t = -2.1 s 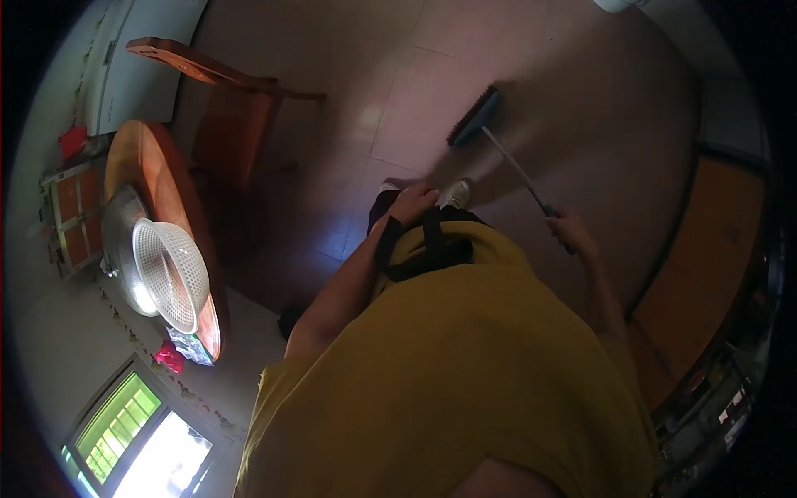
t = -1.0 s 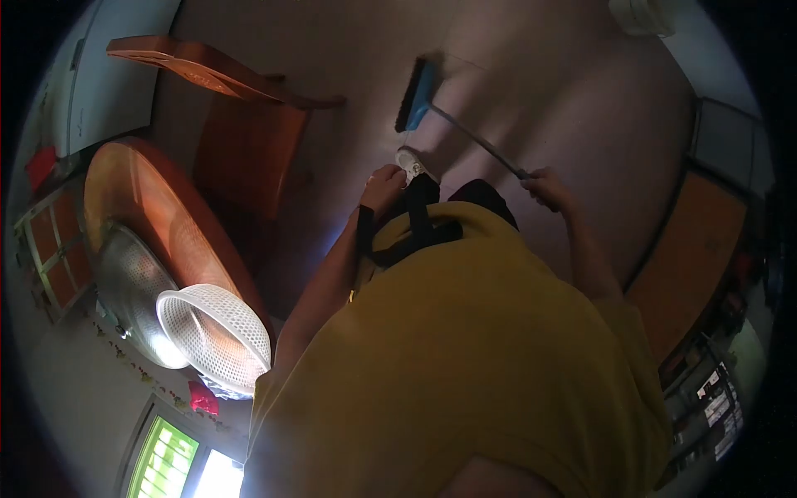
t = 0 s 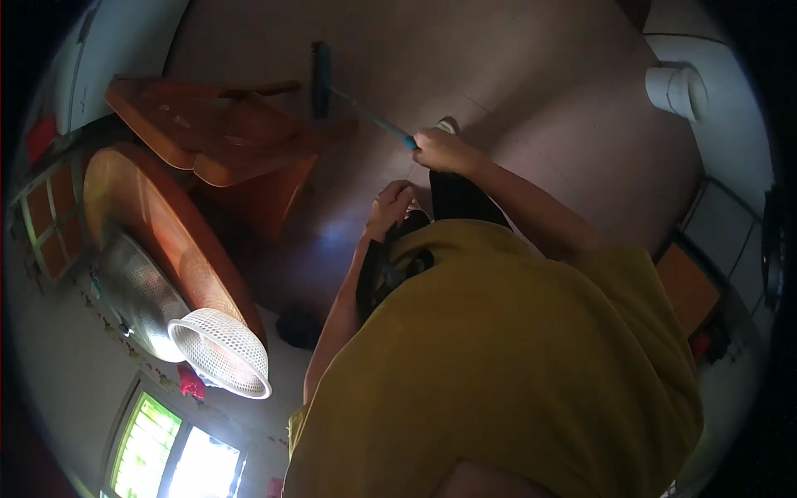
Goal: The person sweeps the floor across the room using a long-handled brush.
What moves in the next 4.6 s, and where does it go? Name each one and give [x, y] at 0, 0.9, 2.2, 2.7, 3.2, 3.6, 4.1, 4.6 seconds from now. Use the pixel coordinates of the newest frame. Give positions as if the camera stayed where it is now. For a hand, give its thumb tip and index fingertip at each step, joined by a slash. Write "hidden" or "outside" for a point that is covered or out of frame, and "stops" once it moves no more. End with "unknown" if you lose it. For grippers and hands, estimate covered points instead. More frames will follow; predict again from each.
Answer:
blue long-handled brush: [361, 110] [530, 105] [362, 64] [393, 72] [352, 77] [494, 84] [523, 60] outside
left hand: [408, 190]/[411, 187] [463, 126]/[459, 131] [370, 66]/[366, 72] [417, 83]/[422, 91] [390, 95]/[401, 101] [528, 124]/[523, 141] [517, 85]/[511, 101] outside/[420, 15]
right hand: [414, 151]/[422, 148] [567, 173]/[571, 182] [461, 147]/[476, 145] [456, 144]/[458, 139] [384, 103]/[382, 106] [531, 141]/[531, 143] [545, 134]/[549, 141] [425, 12]/[423, 15]

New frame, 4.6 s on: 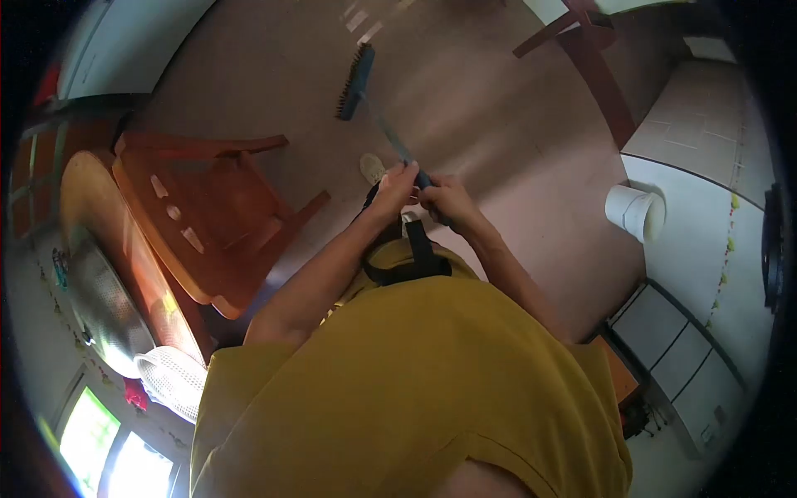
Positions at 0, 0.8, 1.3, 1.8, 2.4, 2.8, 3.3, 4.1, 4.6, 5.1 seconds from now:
blue long-handled brush: [386, 129] [503, 172] [545, 212] [461, 73] [284, 58] [275, 67] outside [231, 9] [179, 59] [151, 79]
left hand: [415, 162]/[418, 174] [460, 148]/[456, 157] [499, 175]/[490, 181] [458, 117]/[452, 128] [328, 65]/[335, 68] [314, 66]/[321, 69] [305, 5]/[318, 9] [234, 19]/[247, 20] [205, 61]/[218, 60] [173, 69]/[185, 69]
right hand: [423, 196]/[419, 195] [534, 232]/[534, 237] [536, 261]/[535, 266] [493, 153]/[494, 156] [329, 67]/[333, 73] [308, 50]/[321, 49] outside outside [204, 33]/[213, 29] [172, 49]/[180, 44]

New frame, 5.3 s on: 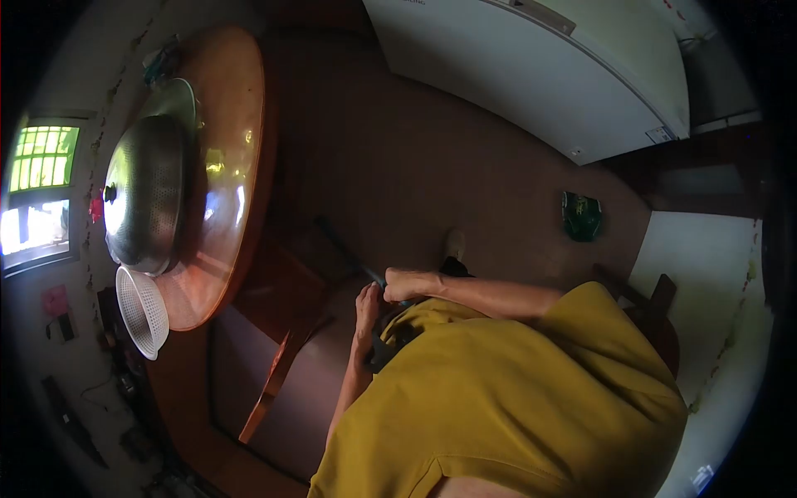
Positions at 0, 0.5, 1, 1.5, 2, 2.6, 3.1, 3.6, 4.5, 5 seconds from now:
blue long-handled brush: [361, 265] [360, 259] [401, 222] [483, 207] [476, 184] [324, 161] [357, 156] [485, 232] [525, 203] [509, 273]
left hand: [372, 282]/[379, 283] [372, 282]/[380, 282] [377, 277]/[382, 278] [410, 236]/[411, 241] [417, 210]/[419, 220] [338, 172]/[349, 183] [345, 175]/[350, 186] [433, 202]/[430, 210] [433, 210]/[428, 214] [442, 220]/[437, 224]
right hand: [389, 298]/[400, 298] [387, 282]/[398, 278] [437, 226]/[441, 228] [534, 237]/[539, 241] [491, 227]/[496, 234] [344, 180]/[351, 187] [386, 167]/[388, 173] [510, 291]/[506, 291] [523, 237]/[519, 243] [491, 324]/[487, 328]

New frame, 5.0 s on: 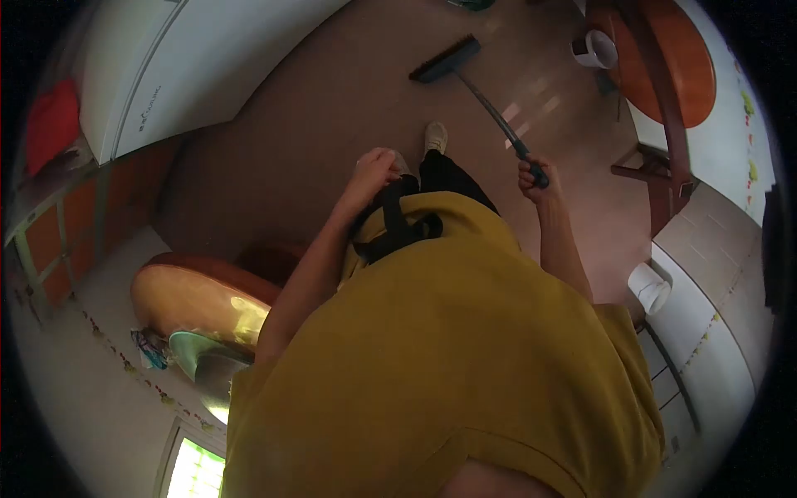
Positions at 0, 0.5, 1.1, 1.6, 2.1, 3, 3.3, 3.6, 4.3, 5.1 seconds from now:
blue long-handled brush: [486, 102] [432, 151] [386, 159] [531, 163] [588, 217] [584, 154] [586, 127] [578, 141] [592, 69] [599, 251]
left hand: [392, 151]/[395, 155] [417, 169]/[417, 176] [389, 179]/[393, 187] [485, 162]/[478, 168] [540, 165]/[530, 170] [564, 71]/[552, 78] [559, 48]/[546, 55] [555, 45]/[545, 52] [551, 50]/[539, 55] [601, 153]/[589, 153]
right hand: [529, 153]/[530, 158] [479, 216]/[483, 224] [419, 168]/[419, 170] [577, 209]/[574, 210] [604, 269]/[602, 272] [585, 207]/[584, 208] [589, 185]/[591, 186] [575, 189]/[576, 191] [593, 102]/[589, 104] [590, 286]/[587, 290]

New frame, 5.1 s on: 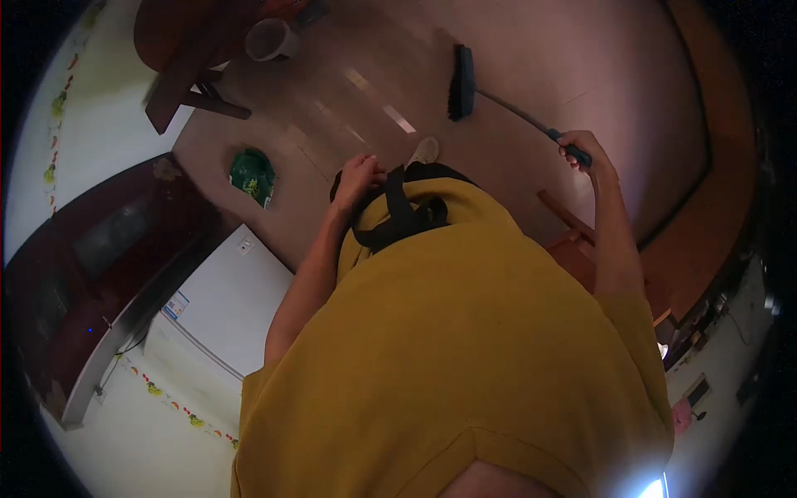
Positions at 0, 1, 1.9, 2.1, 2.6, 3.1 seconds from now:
blue long-handled brush: [516, 111] [345, 50] [545, 45] [571, 67] [564, 76] [547, 46]
left hand: [373, 155]/[378, 161] [333, 72]/[337, 81] [473, 28]/[462, 38] [485, 26]/[475, 36] [501, 21]/[493, 26] outside
right hand: [560, 139]/[565, 147] [364, 64]/[370, 69] [584, 84]/[583, 91] [606, 115]/[602, 122] [571, 115]/[567, 123] [558, 80]/[552, 83]

